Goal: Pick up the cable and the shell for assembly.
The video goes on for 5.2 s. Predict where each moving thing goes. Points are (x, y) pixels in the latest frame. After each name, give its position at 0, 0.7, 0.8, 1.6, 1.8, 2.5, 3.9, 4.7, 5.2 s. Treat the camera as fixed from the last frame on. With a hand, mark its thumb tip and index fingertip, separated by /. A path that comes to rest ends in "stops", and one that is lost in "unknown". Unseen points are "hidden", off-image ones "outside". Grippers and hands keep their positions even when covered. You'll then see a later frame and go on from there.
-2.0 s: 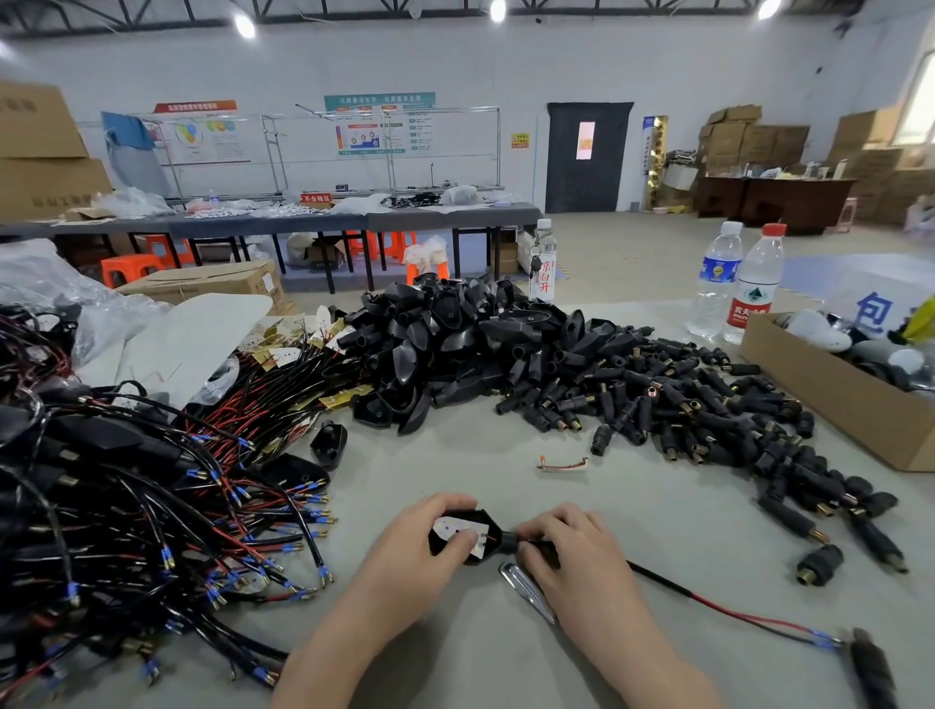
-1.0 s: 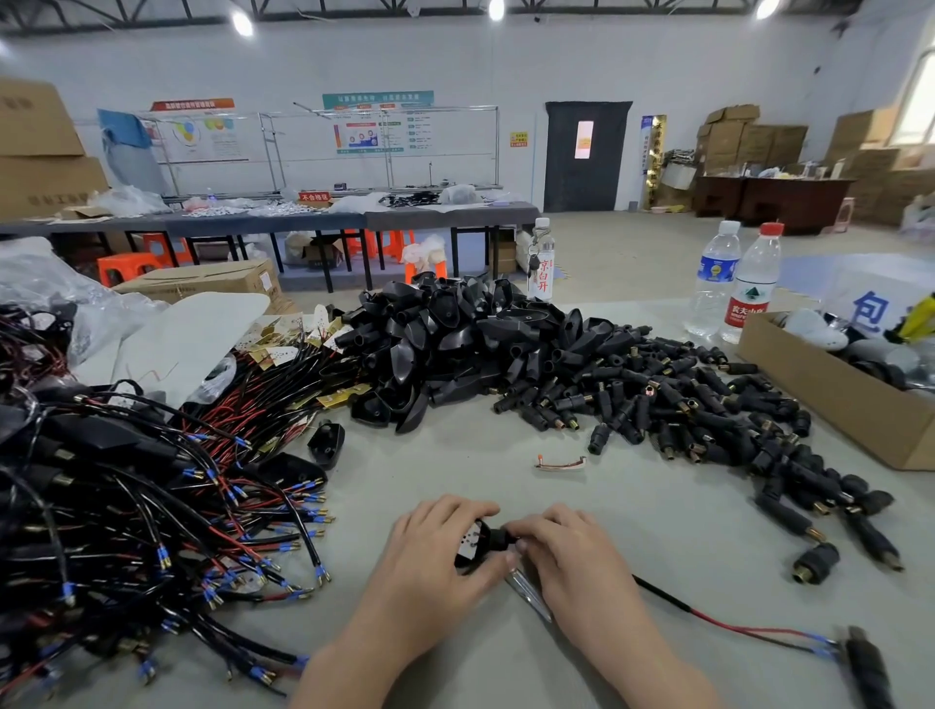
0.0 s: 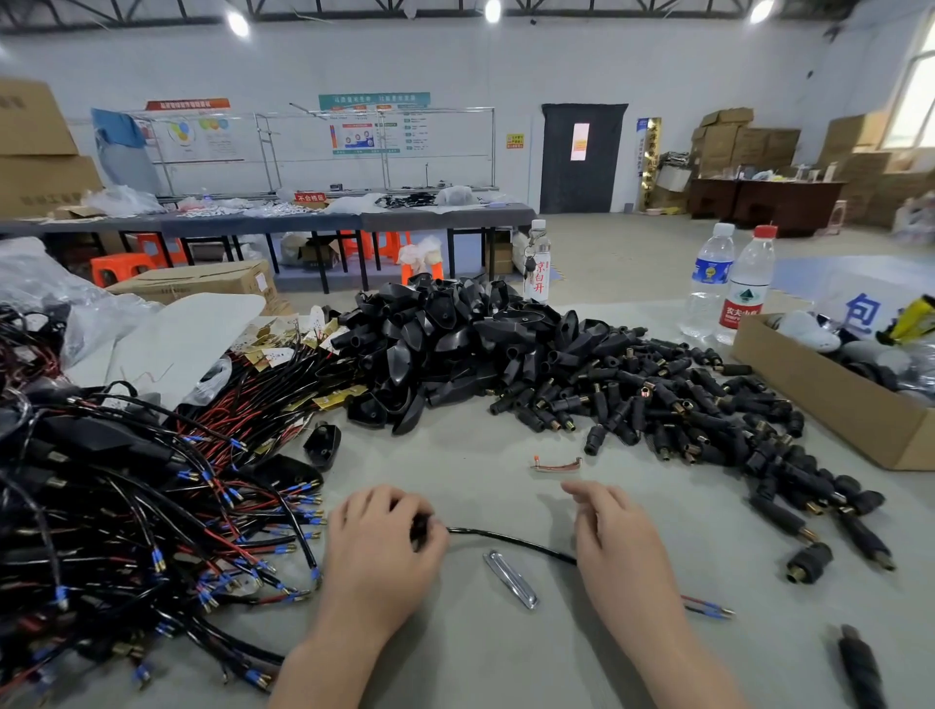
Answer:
black lamp shell with LED board and cable: (419, 529) (360, 528) (356, 528) (315, 534) (321, 543) (328, 560) (331, 549) stops
black rubber stalk with threaded tip: (860, 667) (860, 667) (860, 667) (860, 667) (860, 667) hidden (598, 502) (595, 502) (554, 525)
left hand: (434, 522)/(433, 527) (490, 541)/(496, 543) (479, 546)/(486, 550) (503, 530)/(507, 521) (496, 527)/(504, 519) (523, 557)/(528, 559) (508, 534)/(496, 552) (518, 547)/(504, 556) (520, 532)/(511, 543)
right hand: (586, 514)/(560, 487) (607, 550)/(561, 500) (607, 549)/(560, 500) (520, 523)/(504, 515) (522, 518)/(507, 507) (771, 645)/(725, 575) (604, 493)/(604, 482) (601, 497)/(611, 488) (582, 499)/(554, 502)

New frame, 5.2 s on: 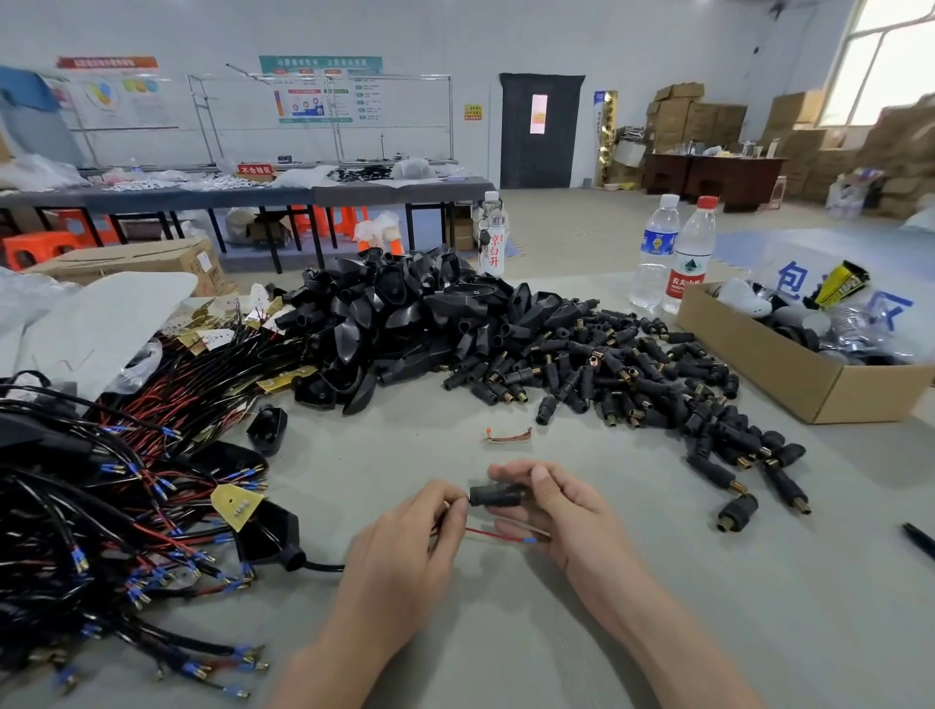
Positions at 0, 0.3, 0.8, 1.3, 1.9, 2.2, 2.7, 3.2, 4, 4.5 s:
black lamp shell with LED board and cable: (269, 534) (268, 533) (270, 530) (276, 529) (279, 528) (279, 528) (282, 529) (279, 522) stops
black rubber stalk with threaded tip: (498, 496) (491, 487) (486, 497) (506, 490) (503, 486) (505, 488) (510, 483) (515, 479) (508, 482) (506, 478)
left hand: (467, 504)/(459, 516) (455, 501)/(458, 501) (447, 516)/(456, 518) (503, 537)/(498, 513) (516, 552)/(516, 515) (509, 525)/(501, 526) (409, 450)/(424, 432) (464, 506)/(460, 515) (458, 503)/(456, 500) (463, 493)/(456, 482)
right hand: (529, 469)/(501, 473) (525, 477)/(501, 451) (516, 475)/(494, 483) (523, 472)/(507, 479) (537, 464)/(517, 482) (534, 466)/(508, 487) (540, 469)/(521, 480) (545, 466)/(526, 473) stops

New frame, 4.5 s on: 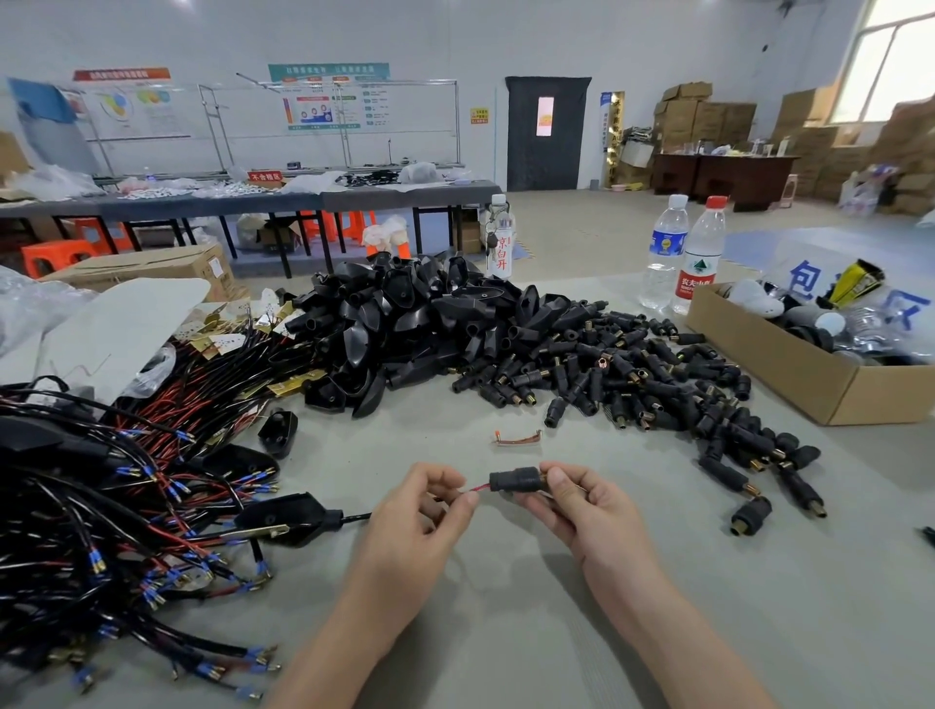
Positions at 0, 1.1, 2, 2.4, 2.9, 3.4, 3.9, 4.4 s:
black rubber stalk with threaded tip: (516, 479) (507, 482) (498, 482) (488, 480) (492, 477) (491, 478) (483, 490) (496, 488)
left hand: (473, 495)/(465, 484) (473, 498)/(460, 477) (463, 495)/(460, 494) (456, 488)/(449, 491) (458, 477)/(465, 482) (460, 477)/(459, 490) (486, 507)/(485, 488) (486, 511)/(484, 495)
right hand: (549, 471)/(533, 469) (541, 478)/(521, 476) (544, 477)/(527, 472) (540, 476)/(521, 476) (535, 488)/(522, 470) (543, 480)/(528, 471) (551, 474)/(537, 467) (541, 476)/(520, 476)

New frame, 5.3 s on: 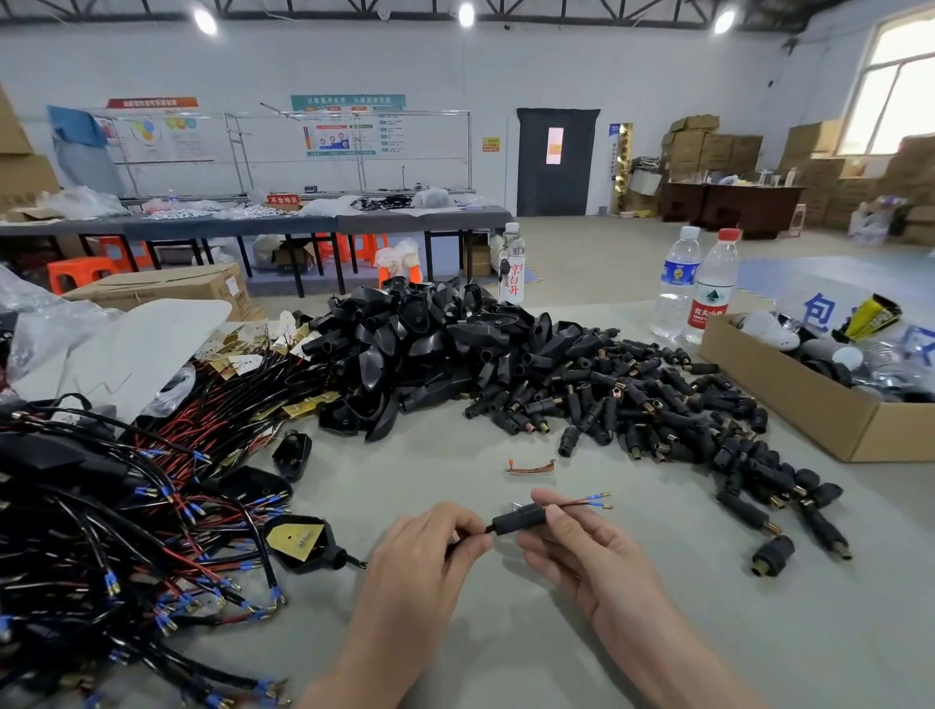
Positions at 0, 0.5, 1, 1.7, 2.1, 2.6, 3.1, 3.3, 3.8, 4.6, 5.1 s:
black lamp shell with LED board and cable: (304, 542) (307, 543) (308, 545) (308, 546) (314, 539) (313, 540) (322, 537) (339, 530) (341, 530) (357, 536) (404, 541)
black rubber stalk with threaded tip: (519, 519) (521, 521) (524, 523) (524, 523) (529, 522) (527, 522) (532, 517) (537, 514) (519, 519) (497, 525) (486, 529)
left hand: (487, 542)/(480, 545) (496, 544)/(486, 539) (499, 544)/(491, 527) (497, 544)/(494, 523) (498, 533)/(494, 511) (499, 535)/(492, 516) (500, 539)/(485, 519) (476, 532)/(477, 535) (471, 530)/(469, 538) (475, 541)/(475, 531) (466, 539)/(472, 528)
right hand: (547, 516)/(530, 500) (548, 516)/(534, 499) (550, 516)/(537, 509) (551, 514)/(538, 511) (553, 520)/(533, 513) (552, 517)/(533, 509) (559, 514)/(542, 502) (563, 513)/(546, 501) (561, 509)/(531, 504) (578, 496)/(553, 497) (612, 488)/(590, 483)

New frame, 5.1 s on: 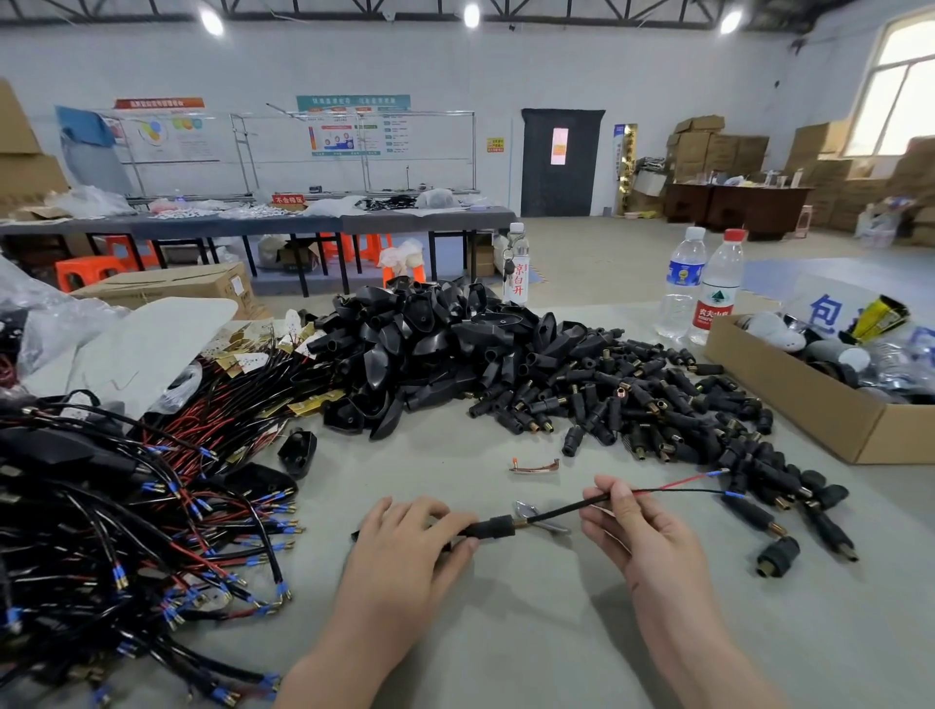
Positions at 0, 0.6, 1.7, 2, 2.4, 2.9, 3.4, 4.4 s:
black lamp shell with LED board and cable: (409, 538) (452, 547) (464, 529) (461, 529) (461, 534) (463, 540) (466, 539) (472, 532)
black rubber stalk with threaded tip: (491, 528) (510, 530) (534, 513) (534, 516) (533, 518) (520, 530) (520, 528) (520, 517)
left hand: (471, 537)/(476, 526) (485, 549)/(480, 506) (487, 541)/(487, 509) (485, 540)/(484, 514) (486, 540)/(489, 525) (492, 543)/(497, 530) (496, 544)/(500, 527) (495, 539)/(497, 518)
right hand: (617, 487)/(594, 482) (547, 521)/(537, 516) (553, 526)/(549, 493) (554, 534)/(547, 493) (554, 537)/(547, 497) (538, 548)/(528, 516) (542, 534)/(529, 515) (574, 499)/(561, 502)

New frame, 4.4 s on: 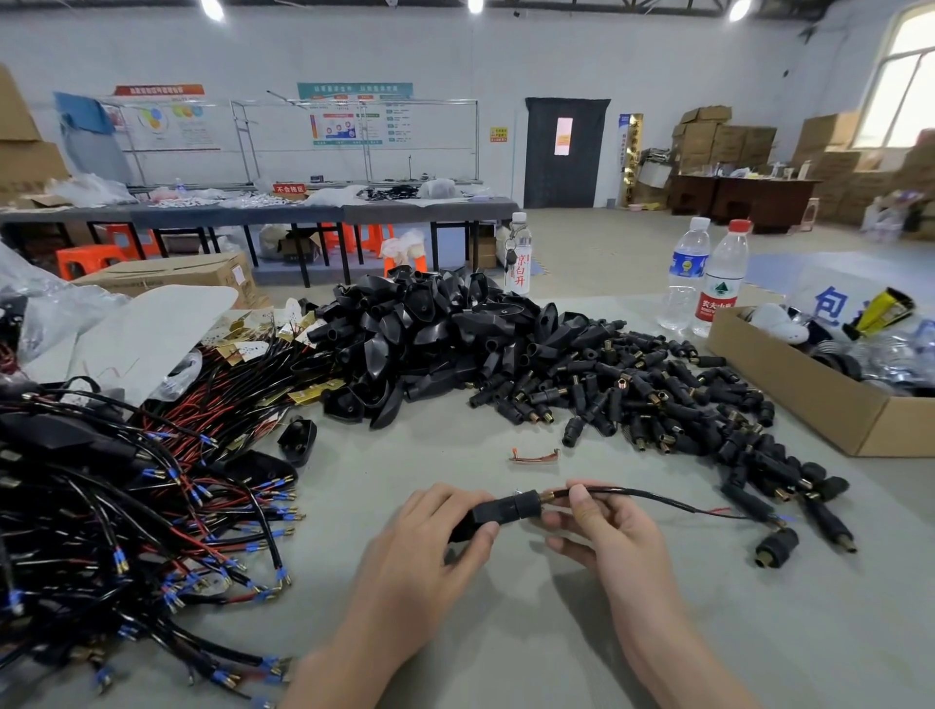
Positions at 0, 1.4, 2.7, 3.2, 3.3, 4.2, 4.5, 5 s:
black lamp shell with LED board and cable: (470, 520) (494, 529) (477, 522) (475, 517) (477, 511) (481, 505) (489, 509) (499, 522)
black rubber stalk with threaded tip: (519, 506) (545, 514) (526, 509) (527, 512) (530, 507) (540, 505) (547, 509) (553, 512)
left hand: (494, 528)/(496, 507) (520, 530)/(519, 511) (496, 528)/(498, 501) (503, 534)/(506, 501) (498, 525)/(498, 487) (451, 504)/(460, 485) (459, 506)/(471, 500) (479, 532)/(487, 520)
right hand: (573, 488)/(560, 491) (620, 488)/(599, 494) (560, 495)/(561, 491) (568, 497)/(564, 497) (572, 494)/(567, 494) (564, 500)/(563, 489) (569, 502)/(554, 491) (575, 502)/(558, 492)

